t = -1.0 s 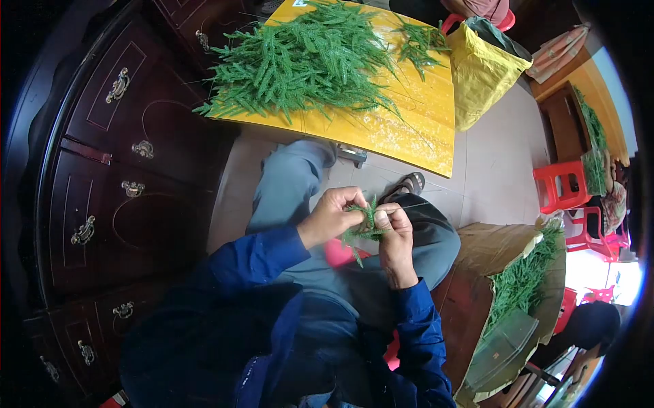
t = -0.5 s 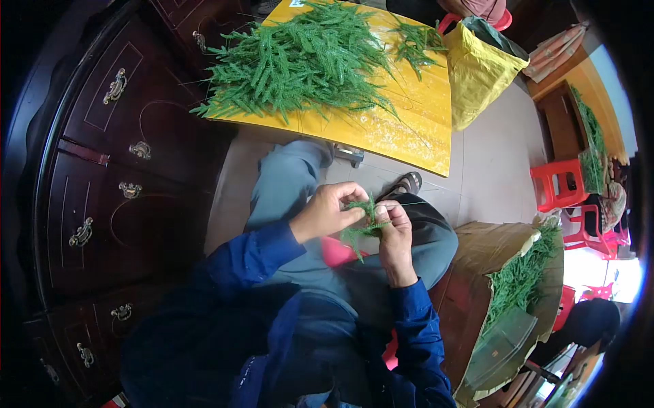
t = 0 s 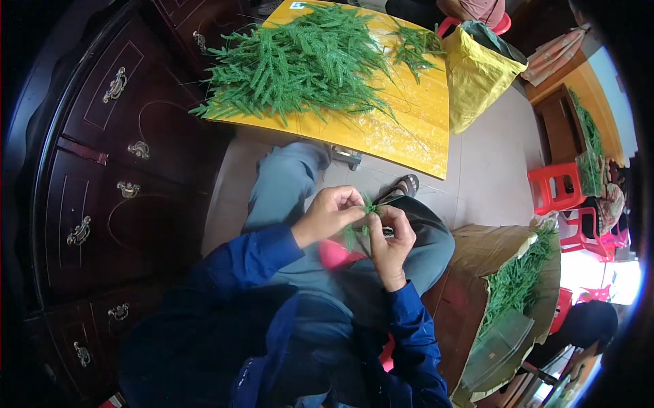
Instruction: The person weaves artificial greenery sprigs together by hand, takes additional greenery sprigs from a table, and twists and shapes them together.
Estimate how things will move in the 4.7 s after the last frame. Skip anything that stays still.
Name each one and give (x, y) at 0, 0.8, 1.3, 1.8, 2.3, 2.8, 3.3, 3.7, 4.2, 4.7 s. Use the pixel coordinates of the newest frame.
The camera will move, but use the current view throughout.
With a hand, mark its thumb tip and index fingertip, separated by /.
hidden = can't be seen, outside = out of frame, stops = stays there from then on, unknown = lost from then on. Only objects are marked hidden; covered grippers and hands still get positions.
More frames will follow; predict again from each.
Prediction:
small bunch of artificial green sprigs: (366, 214) (369, 222) (368, 217) (367, 220) (361, 233) (363, 213) (370, 208) (363, 204) (365, 204) (361, 213)
right hand: (374, 214)/(381, 210) (376, 221)/(376, 210) (372, 222)/(375, 209) (371, 221)/(373, 210) (370, 225)/(365, 224) (366, 217)/(369, 209) (371, 215)/(380, 207) (369, 213)/(376, 213) stops

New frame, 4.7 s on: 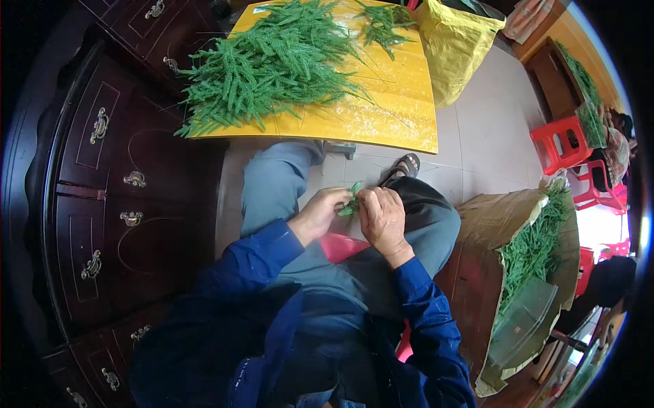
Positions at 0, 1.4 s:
small bunch of artificial green sprigs: (352, 203) (372, 214)
right hand: (364, 201)/(364, 197) (378, 211)/(370, 204)

